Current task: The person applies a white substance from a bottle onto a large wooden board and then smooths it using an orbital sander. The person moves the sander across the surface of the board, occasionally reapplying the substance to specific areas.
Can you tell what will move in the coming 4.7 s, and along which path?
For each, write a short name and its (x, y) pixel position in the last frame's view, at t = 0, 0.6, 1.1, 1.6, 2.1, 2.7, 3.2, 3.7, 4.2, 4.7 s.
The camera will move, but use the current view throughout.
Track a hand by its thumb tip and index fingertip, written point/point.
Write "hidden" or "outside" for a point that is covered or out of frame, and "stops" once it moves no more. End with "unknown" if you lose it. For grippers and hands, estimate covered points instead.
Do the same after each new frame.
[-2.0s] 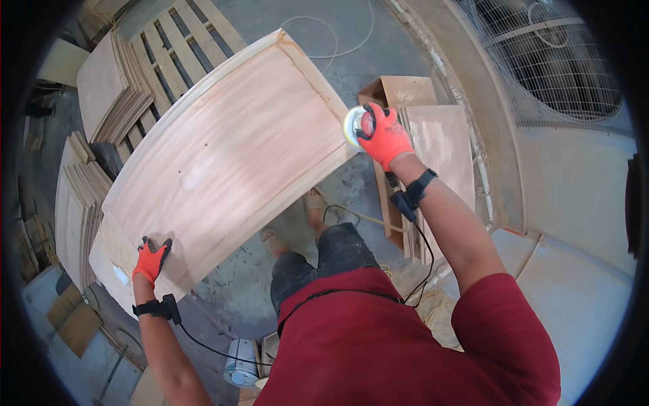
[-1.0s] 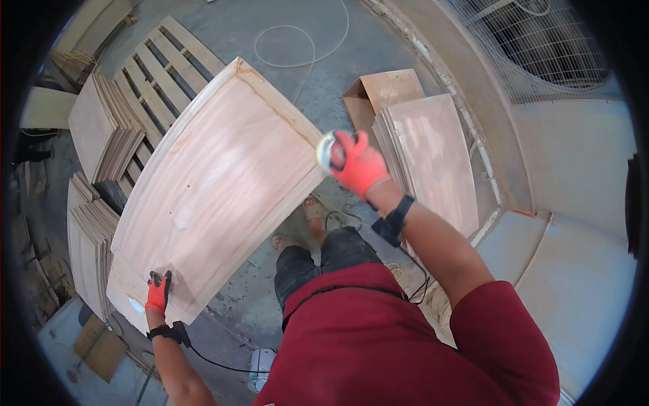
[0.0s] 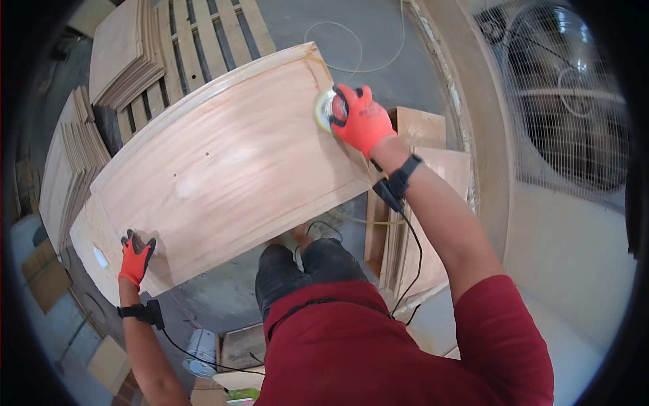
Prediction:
orbital sander: (334, 109) (345, 141) (348, 116) (311, 50) (309, 47) (321, 60) (310, 72) (228, 75) (190, 92) (306, 46)
left hand: (146, 249)/(131, 234) (157, 242)/(131, 227) (169, 254)/(132, 231) (171, 260)/(135, 238) (170, 261)/(136, 240) (170, 260)/(134, 239) (171, 259)/(135, 239) (176, 258)/(138, 238) (173, 271)/(139, 238) (174, 275)/(143, 243)
right hand: (334, 121)/(339, 89) (344, 154)/(352, 120) (347, 129)/(355, 94) (312, 64)/(315, 34) (311, 62)/(314, 33) (325, 71)/(334, 43) (314, 83)/(320, 55) (230, 83)/(236, 55) (193, 98)/(198, 73) (298, 52)/(322, 30)

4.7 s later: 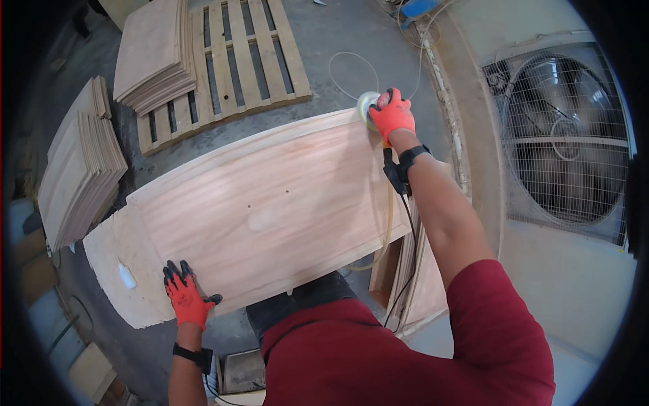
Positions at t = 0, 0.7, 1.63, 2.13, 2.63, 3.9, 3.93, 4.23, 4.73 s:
orbital sander: (374, 107) (306, 122) (159, 180) (296, 117) (356, 113) (189, 306) (188, 299) (188, 282) (293, 257)
left hand: (217, 302)/(183, 267) (225, 296)/(194, 264) (228, 295)/(199, 261) (221, 300)/(190, 268) (222, 298)/(191, 263) (185, 335)/(169, 323) (183, 334)/(167, 322) (189, 336)/(176, 323) (178, 329)/(173, 321)
right hand: (369, 111)/(388, 94) (301, 127)/(320, 102) (165, 192)/(162, 164) (300, 120)/(309, 104) (352, 116)/(368, 95) (199, 311)/(180, 293) (197, 307)/(180, 288) (199, 291)/(184, 270) (295, 271)/(299, 239)

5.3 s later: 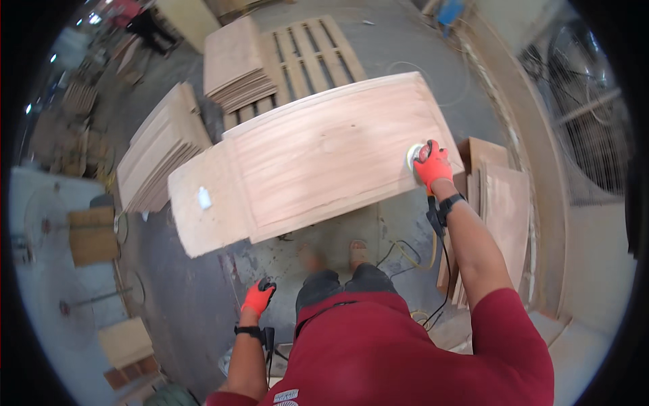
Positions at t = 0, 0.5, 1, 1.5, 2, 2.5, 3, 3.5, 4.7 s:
orbital sander: (420, 156) (296, 186) (234, 220) (249, 192) (254, 248) (268, 240) (270, 264) (262, 325) (278, 345)
worn pale blue sanding disc: hidden hidden hidden hidden hidden (268, 281) (245, 361) hidden hidden
left hand: (273, 288)/(267, 280) (256, 275)/(252, 271) (212, 239)/(210, 231) (247, 196)/(264, 197) (254, 269)/(260, 264) (282, 294)/(269, 287) (248, 362)/(255, 356) (339, 379)/(343, 376) (378, 371)/(373, 383)
right hand: (417, 162)/(430, 142) (300, 198)/(296, 172) (239, 231)/(233, 197) (254, 207)/(253, 168) (265, 255)/(245, 225) (249, 249)/(244, 250) (254, 265)/(254, 263) (245, 331)/(250, 322) (265, 352)/(263, 340)

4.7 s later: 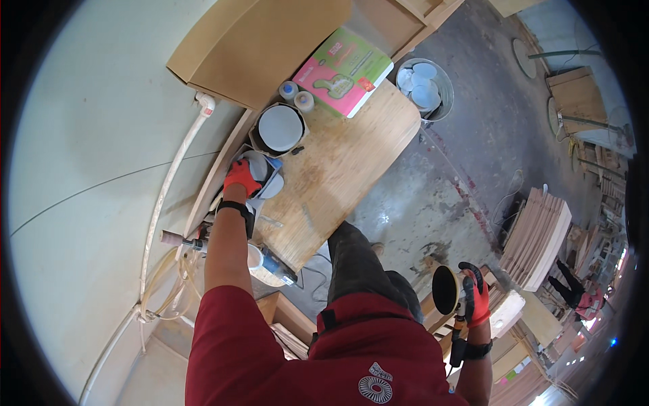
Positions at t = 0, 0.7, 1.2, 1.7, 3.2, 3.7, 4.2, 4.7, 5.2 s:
orbital sander: (454, 291) (450, 289) (448, 288) (473, 303) (500, 312) (441, 339) (414, 339) (455, 299) (452, 309)
fresh blue sanding disc: (255, 165) (249, 169) (343, 173) (467, 259) hidden hidden hidden hidden hidden
left hand: (258, 187)/(243, 158) (240, 171)/(227, 162) (335, 166)/(330, 160) (482, 254)/(471, 251) (508, 306)/(486, 316) (504, 272)/(493, 271) (482, 261)/(475, 257) (477, 265)/(461, 261) (479, 266)/(455, 265)
right hand: (466, 279)/(464, 266) (460, 276)/(459, 264) (457, 286)/(457, 266) (477, 306)/(484, 289) (494, 307)/(499, 324) (438, 338)/(441, 348) (410, 336)/(417, 344) (451, 294)/(459, 302) (449, 303)/(456, 313)

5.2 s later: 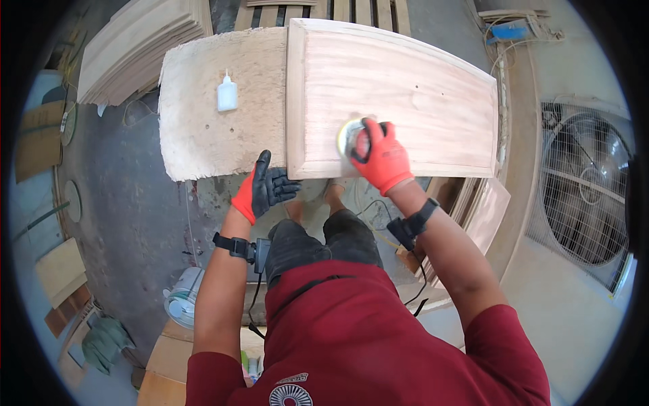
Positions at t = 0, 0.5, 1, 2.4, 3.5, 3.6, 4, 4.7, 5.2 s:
orbital sander: (357, 141) (309, 77) (299, 71) (328, 36) (478, 74) (483, 77) (492, 95) (490, 94) (491, 134)
left hand: (263, 151)/(294, 172) (265, 156)/(294, 172) (291, 176)/(292, 186) (291, 180)/(286, 189) (254, 185)/(246, 191) (250, 186)/(244, 190) (241, 186)/(242, 193) (238, 186)/(239, 198) (235, 184)/(235, 197)
right hand: (351, 158)/(360, 123) (311, 97)/(313, 71) (308, 81)/(302, 53) (331, 42)/(340, 20) (475, 78)/(485, 70) (482, 80)/(492, 75) (491, 96)/(501, 87) (489, 98)/(498, 88) (488, 138)/(499, 123)

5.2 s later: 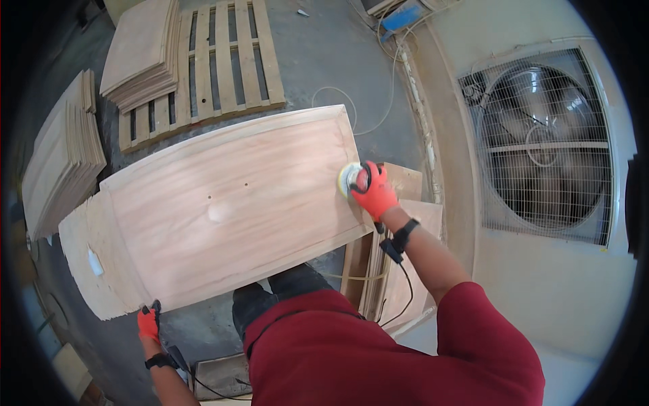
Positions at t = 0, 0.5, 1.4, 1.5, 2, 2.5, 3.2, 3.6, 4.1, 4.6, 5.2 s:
orbital sander: (356, 180) (357, 181) (331, 234) (328, 231) (380, 223) (363, 234) (342, 221) (239, 256) (327, 224) (196, 275) (173, 288)
left hand: (148, 300)/(153, 308) (145, 299)/(151, 304) (148, 283)/(148, 285) (147, 283)/(150, 287) (154, 287)/(151, 286) (157, 289)/(151, 285) (156, 291)/(148, 279) (155, 284)/(154, 285) (156, 281)/(158, 287) (156, 277)/(158, 279) (146, 284)/(161, 280)
right hand: (353, 187)/(366, 159) (355, 190)/(370, 164) (329, 244)/(346, 219) (328, 241)/(344, 215) (374, 228)/(396, 214) (358, 239)/(378, 222) (330, 226)/(350, 205) (240, 268)/(241, 239) (319, 234)/(336, 209) (203, 287)/(192, 264) (184, 298)/(170, 277)

